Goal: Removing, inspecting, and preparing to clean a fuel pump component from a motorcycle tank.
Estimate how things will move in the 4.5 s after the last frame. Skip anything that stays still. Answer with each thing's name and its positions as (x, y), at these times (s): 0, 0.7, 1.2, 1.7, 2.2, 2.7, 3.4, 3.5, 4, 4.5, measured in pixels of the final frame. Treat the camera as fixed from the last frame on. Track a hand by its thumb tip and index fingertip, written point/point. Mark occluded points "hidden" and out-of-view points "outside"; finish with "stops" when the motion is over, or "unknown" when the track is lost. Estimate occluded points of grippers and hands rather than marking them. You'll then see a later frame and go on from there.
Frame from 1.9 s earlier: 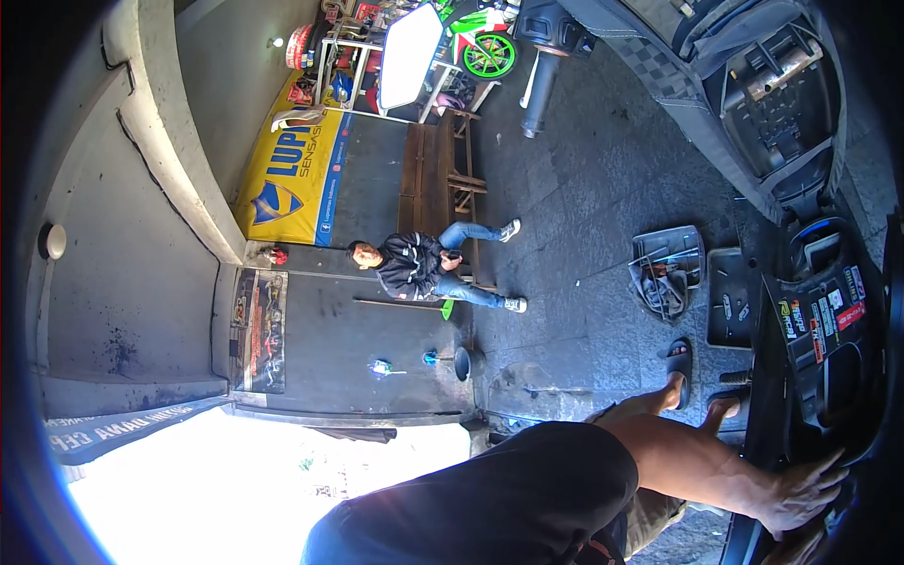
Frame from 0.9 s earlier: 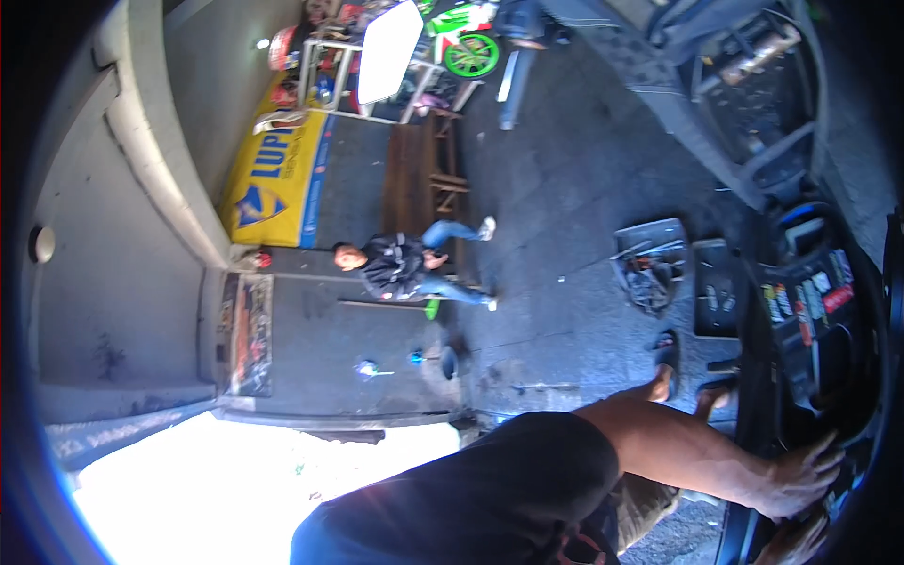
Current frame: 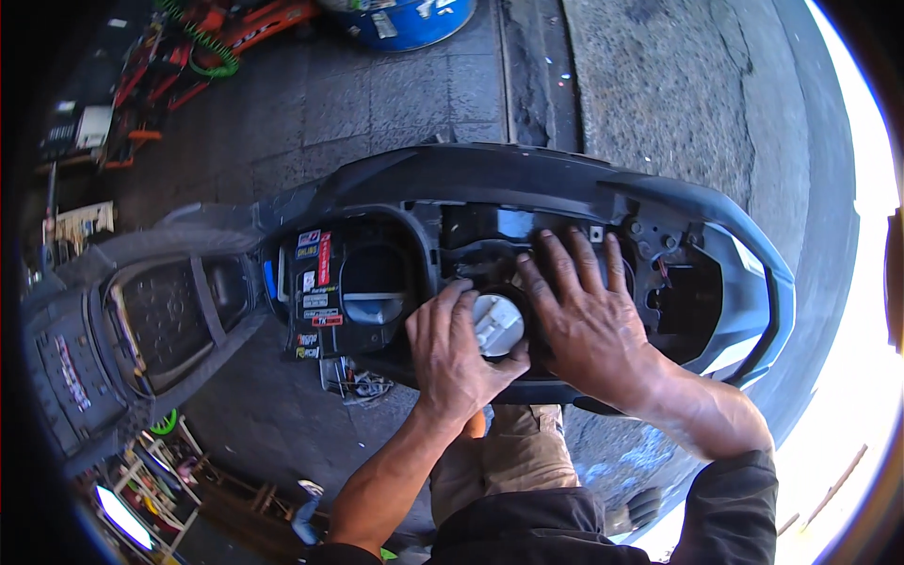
fuel pump assembly with white cap and amber body: (496, 325) (479, 297) (490, 298) (494, 296) (489, 280) (488, 278) (487, 280) (488, 281) (494, 271) (501, 260)
left hand: (513, 346)/(479, 294) (486, 304)/(461, 254) (490, 295)/(476, 237) (514, 291)/(504, 225) (513, 257)/(502, 202) (510, 256)/(484, 215) (505, 259)/(487, 205) (505, 259)/(487, 206) (512, 253)/(494, 196) (518, 247)/(494, 195)
right hand: (547, 323)/(533, 254) (550, 326)/(539, 267) (556, 322)/(542, 275) (562, 333)/(559, 291) (627, 382)/(644, 370) (451, 381)/(466, 336) (467, 355)/(484, 324) (466, 352)/(470, 337) (494, 305)/(485, 307) (496, 294)/(499, 296)

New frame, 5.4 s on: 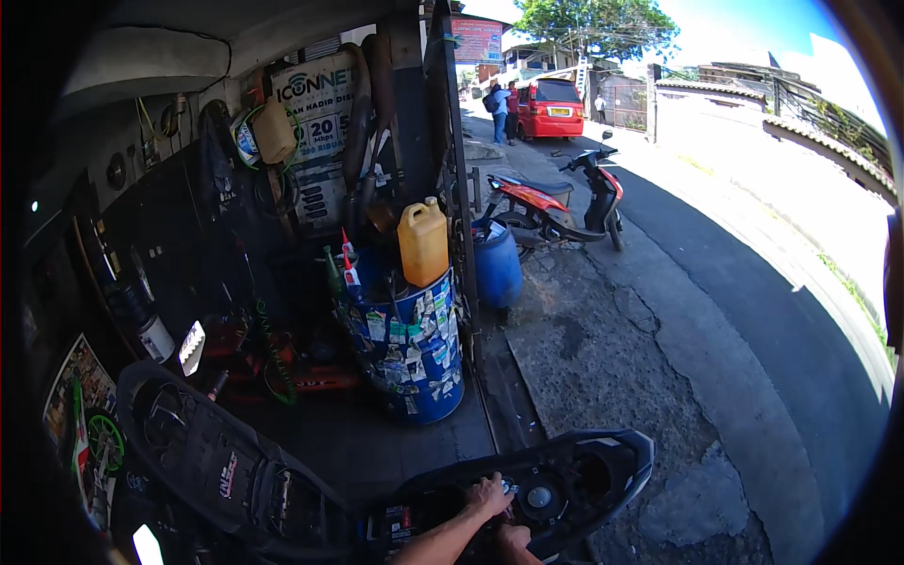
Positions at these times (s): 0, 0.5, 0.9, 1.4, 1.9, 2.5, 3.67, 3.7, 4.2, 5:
left hand: (514, 491)/(495, 477) (512, 496)/(497, 482) (510, 497)/(493, 485) (510, 497)/(494, 486) (508, 496)/(490, 485) (501, 496)/(484, 489) (500, 494)/(479, 494) (500, 493)/(478, 494) (517, 489)/(493, 493) (534, 495)/(512, 492)
right hand: (497, 520)/(506, 532) (499, 519)/(501, 532) (501, 524)/(505, 536) (501, 527)/(503, 537) (513, 520)/(514, 530) (510, 531)/(512, 537) (495, 533)/(499, 543) (497, 532)/(500, 542) (515, 524)/(512, 539) (501, 516)/(527, 514)

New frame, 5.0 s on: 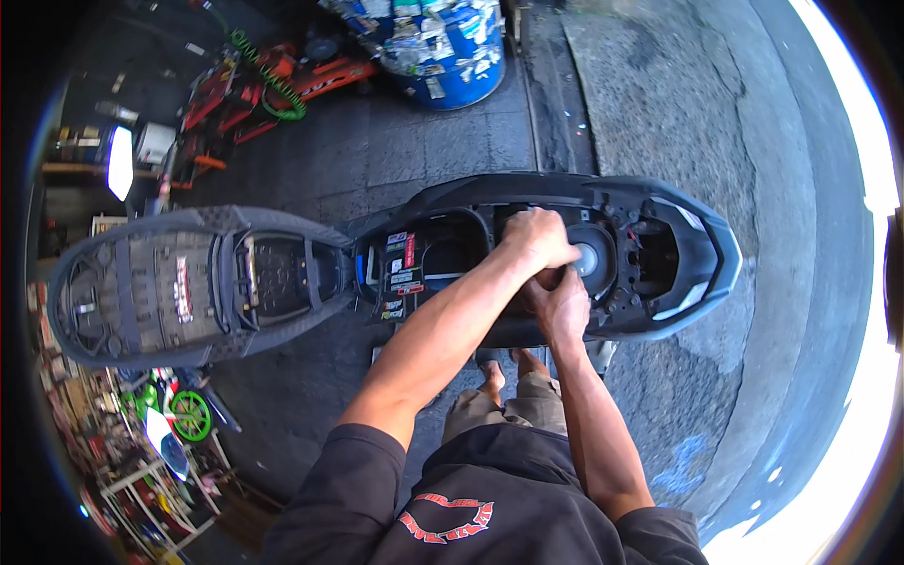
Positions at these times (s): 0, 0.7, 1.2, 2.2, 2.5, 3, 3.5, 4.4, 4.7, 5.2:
fuel pump assembly with white cap and amber body: (549, 271) (552, 269) (556, 265) (544, 239) (539, 241) (546, 243) (518, 236) (462, 263) (390, 369) (427, 370)
left hand: (576, 255)/(546, 237) (534, 286)/(536, 308) (533, 289)/(544, 298) (477, 296)/(484, 296) (485, 299)/(491, 301) (505, 293)/(499, 284) (547, 255)/(508, 218) (435, 265)/(463, 249) (360, 384)/(384, 362) (418, 371)/(423, 367)
right hand: (526, 275)/(560, 275) (542, 275)/(557, 265) (554, 262)/(569, 264) (521, 224)/(551, 229) (511, 236)/(540, 219) (525, 225)/(548, 233) (502, 212)/(534, 215) (596, 278)/(593, 273) (689, 264)/(708, 252) (781, 253)/(783, 233)

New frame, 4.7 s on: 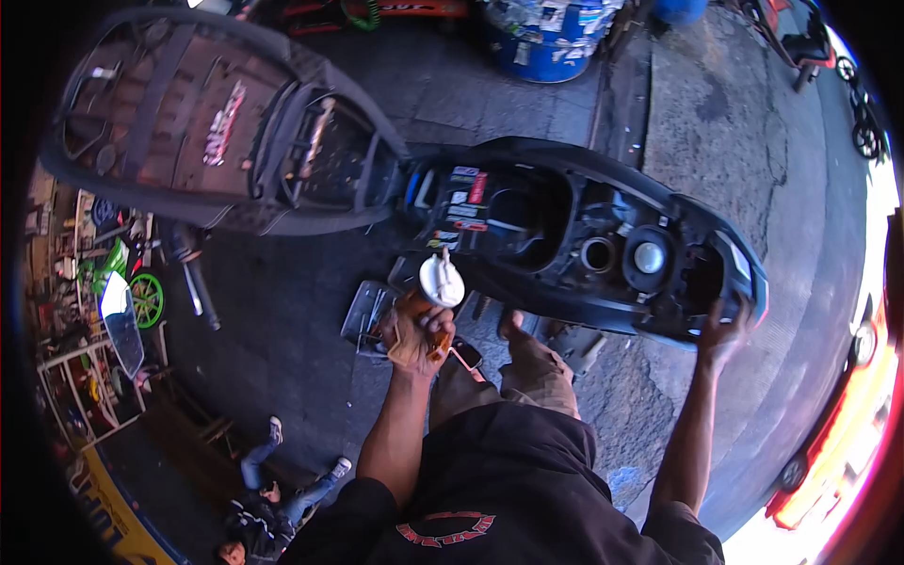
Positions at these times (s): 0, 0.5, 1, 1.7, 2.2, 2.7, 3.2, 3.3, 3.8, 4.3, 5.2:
fuel pump assembly with white cap and amber body: (434, 301) (419, 317) (429, 289) (439, 291) stops
left hand: (388, 309)/(425, 292) (411, 317)/(418, 315) (437, 285)/(429, 287) (435, 320)/(430, 330) (463, 335)/(462, 340) (534, 346)/(531, 343) (520, 345)/(519, 345) (523, 348)/(520, 348) (526, 361)/(521, 360) (520, 375)/(514, 376) (516, 375)/(512, 373)
right hand: (724, 298)/(740, 295) (783, 323)/(790, 309) (786, 315)/(795, 322) (748, 311)/(774, 323) (738, 314)/(770, 325) (745, 331)/(768, 334) (739, 333)/(764, 333) (739, 335)/(760, 332) (739, 336)/(758, 339) (734, 340)/(751, 342) (749, 348)/(772, 341)

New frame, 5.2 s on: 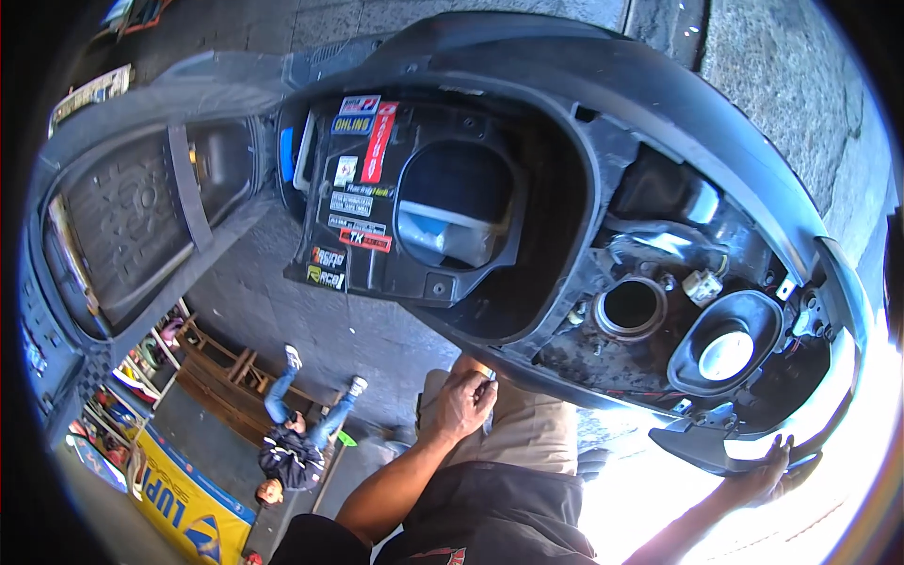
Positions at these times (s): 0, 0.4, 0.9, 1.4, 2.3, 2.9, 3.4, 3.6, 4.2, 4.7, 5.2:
left hand: (494, 385)/(489, 381) (494, 389)/(484, 394) (520, 414)/(514, 413) (574, 448)/(564, 436) (662, 445)/(662, 424) (579, 446)/(571, 432) (458, 383)/(461, 373) (472, 388)/(474, 381) (478, 384)/(469, 381) (426, 360)/(422, 359) (382, 269)/(372, 252)
right hand: (789, 447)/(814, 447) (798, 446)/(819, 445) (791, 447)/(816, 451) (787, 450)/(797, 438) (795, 451)/(812, 446) (796, 441)/(818, 442) (809, 425)/(828, 430) (801, 445)/(824, 443) (505, 390)/(494, 392) (604, 394)/(602, 390) (517, 451)/(517, 452)

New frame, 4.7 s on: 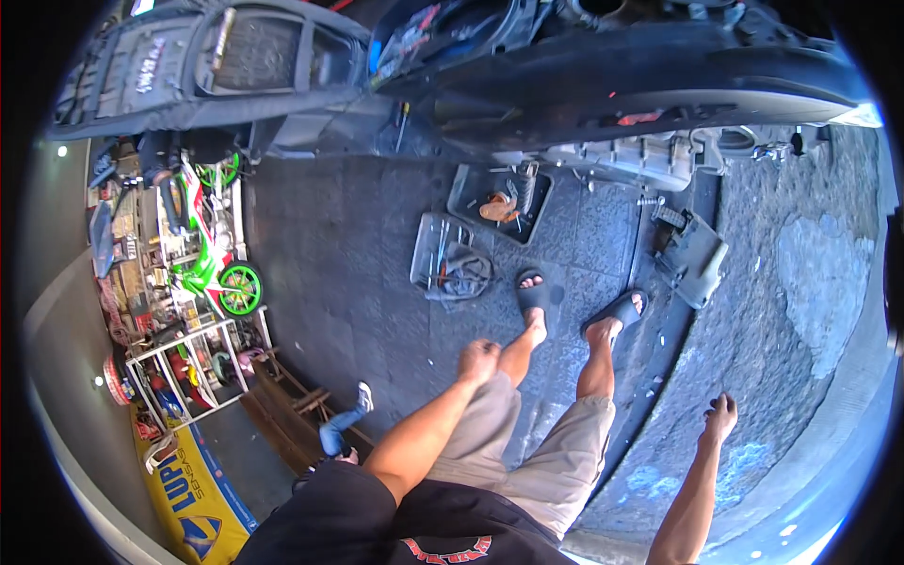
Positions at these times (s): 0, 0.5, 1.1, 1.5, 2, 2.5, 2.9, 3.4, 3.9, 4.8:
grey cloth rag: (465, 274) (465, 274) (461, 287) (476, 296) (506, 326) (538, 335) (517, 286) (431, 263) stops
left hand: (496, 344)/(492, 347) (464, 275)/(455, 255) (448, 302)/(444, 299) (447, 315)/(458, 306) (505, 328)/(495, 318) (526, 314)/(531, 318) (507, 282)/(496, 278) (508, 313)/(506, 290) (485, 298)/(473, 274) (482, 292)/(482, 273)
right hand: (717, 397)/(713, 395) (601, 507)/(601, 510) (499, 290)/(493, 300) (456, 294)/(451, 311) (516, 318)/(506, 319) (539, 328)/(544, 319) (581, 317)/(585, 314) (544, 293)/(541, 278) (523, 269)/(515, 254) (526, 266)/(518, 239)

